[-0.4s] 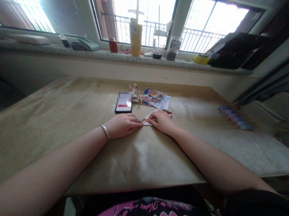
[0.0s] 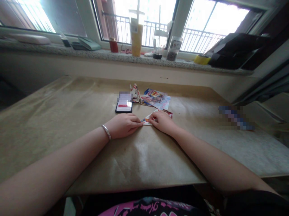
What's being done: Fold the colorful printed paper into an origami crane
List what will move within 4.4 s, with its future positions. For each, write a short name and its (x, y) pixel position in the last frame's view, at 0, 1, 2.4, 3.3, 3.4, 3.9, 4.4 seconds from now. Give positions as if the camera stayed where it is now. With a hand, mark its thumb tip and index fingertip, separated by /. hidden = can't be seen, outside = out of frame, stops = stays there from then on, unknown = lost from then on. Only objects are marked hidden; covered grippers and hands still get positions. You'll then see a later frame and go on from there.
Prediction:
right hand: (149, 121)/(151, 122) (149, 121)/(151, 122) (149, 121)/(151, 122) (147, 126)/(143, 126) (147, 126)/(144, 126) (150, 124)/(149, 125) (154, 123)/(151, 125)

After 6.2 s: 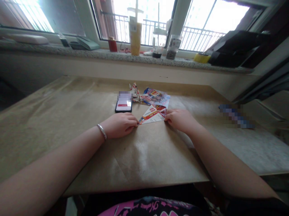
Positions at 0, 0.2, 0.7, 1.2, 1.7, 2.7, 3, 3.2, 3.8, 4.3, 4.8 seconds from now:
colorful printed origami paper: (154, 115) (154, 115) (154, 115) (149, 116) (146, 116) (148, 118) (148, 119) (148, 119) (147, 119) (146, 117) (145, 114)
left hand: (134, 126)/(138, 128) (133, 127)/(137, 128) (133, 127)/(136, 129) (135, 125)/(138, 126) (137, 130)/(144, 122) (140, 134)/(148, 125) (142, 137)/(149, 126) (141, 135)/(148, 126) (136, 124)/(140, 123) (136, 124)/(141, 121) (135, 120)/(135, 120)
right hand: (169, 120)/(166, 123) (170, 119)/(167, 122) (171, 118)/(169, 120) (158, 119)/(159, 115) (156, 117)/(153, 112) (159, 118)/(158, 120) (158, 121)/(151, 118) (158, 121)/(150, 117) (158, 121)/(150, 118) (158, 122)/(152, 121) (156, 123)/(153, 122)

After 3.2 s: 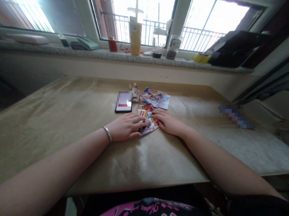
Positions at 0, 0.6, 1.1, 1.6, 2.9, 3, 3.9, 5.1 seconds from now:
left hand: (142, 135)/(148, 126) (137, 124)/(140, 123) (136, 125)/(141, 121) (135, 120)/(136, 120) (135, 117)/(133, 114) (136, 117)/(134, 112) (130, 117)/(129, 117) (131, 120)/(136, 112)
right hand: (158, 122)/(151, 117) (158, 122)/(150, 118) (158, 122)/(152, 122) (157, 124)/(153, 122) (155, 117)/(159, 119) (153, 118)/(158, 117) (159, 119)/(160, 118) (162, 119)/(156, 122)

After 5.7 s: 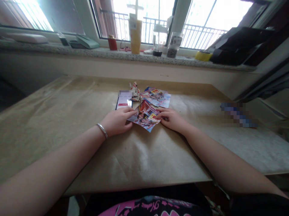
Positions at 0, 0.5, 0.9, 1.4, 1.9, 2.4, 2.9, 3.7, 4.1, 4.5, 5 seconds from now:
left hand: (132, 122)/(138, 112) (132, 121)/(137, 111) (128, 116)/(137, 111) (131, 119)/(138, 112) (133, 118)/(140, 111) (135, 118)/(138, 111) (138, 117)/(138, 113) (139, 115)/(139, 109) (136, 115)/(137, 109) stops
right hand: (162, 119)/(155, 120) (161, 118)/(154, 118) (162, 116)/(156, 118) (162, 115)/(156, 118) (160, 117)/(156, 116) (158, 116)/(155, 110) (156, 116)/(154, 112) (155, 117)/(153, 112) (161, 121)/(157, 122) (156, 128)/(151, 125) (155, 124)/(154, 124)

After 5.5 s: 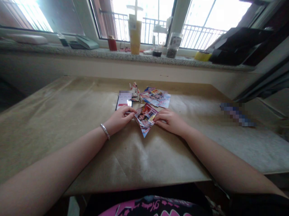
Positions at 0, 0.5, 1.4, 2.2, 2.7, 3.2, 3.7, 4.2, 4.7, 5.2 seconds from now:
colorful printed origami paper: (146, 118) (146, 118) (147, 117) (146, 120) (149, 120) (148, 121) (148, 121) (146, 123) (145, 123) (148, 124)
left hand: (135, 114)/(136, 115) (135, 116)/(136, 115) (137, 118)/(138, 116) (139, 118)/(139, 116) (141, 119)/(139, 115) (141, 119)/(139, 115) (142, 117)/(139, 113) (143, 119)/(142, 115) (144, 120)/(143, 115) (145, 120)/(144, 116)
right hand: (156, 122)/(154, 123) (156, 124)/(154, 126) (157, 115)/(156, 117) (154, 120)/(153, 117) (158, 112)/(160, 108) (155, 113)/(158, 108) (153, 113)/(154, 113) (151, 117)/(149, 117) (151, 115)/(152, 115) (148, 118)/(145, 112)

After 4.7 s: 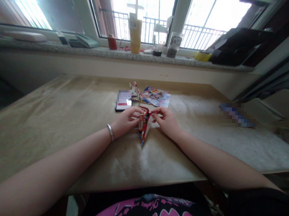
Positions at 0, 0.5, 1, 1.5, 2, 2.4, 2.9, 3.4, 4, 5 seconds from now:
colorful printed origami paper: (145, 123) (148, 124) (148, 124) (147, 123) (147, 124) (148, 123) (149, 120) (149, 120) (147, 115) (146, 113)
left hand: (144, 119)/(143, 115) (145, 120)/(144, 116) (145, 120)/(144, 117) (144, 119)/(142, 115) (144, 119)/(142, 115) (144, 118)/(141, 114) (142, 117)/(138, 114) (142, 117)/(138, 113) (138, 114)/(134, 111) (138, 114)/(134, 111)
right hand: (151, 114)/(152, 115) (148, 118)/(145, 112) (149, 117)/(150, 116) (152, 114)/(153, 114) (152, 115)/(153, 115) (154, 114)/(154, 112) (157, 113)/(155, 111) (155, 117)/(151, 115) (158, 116)/(153, 114) (152, 120)/(154, 116)

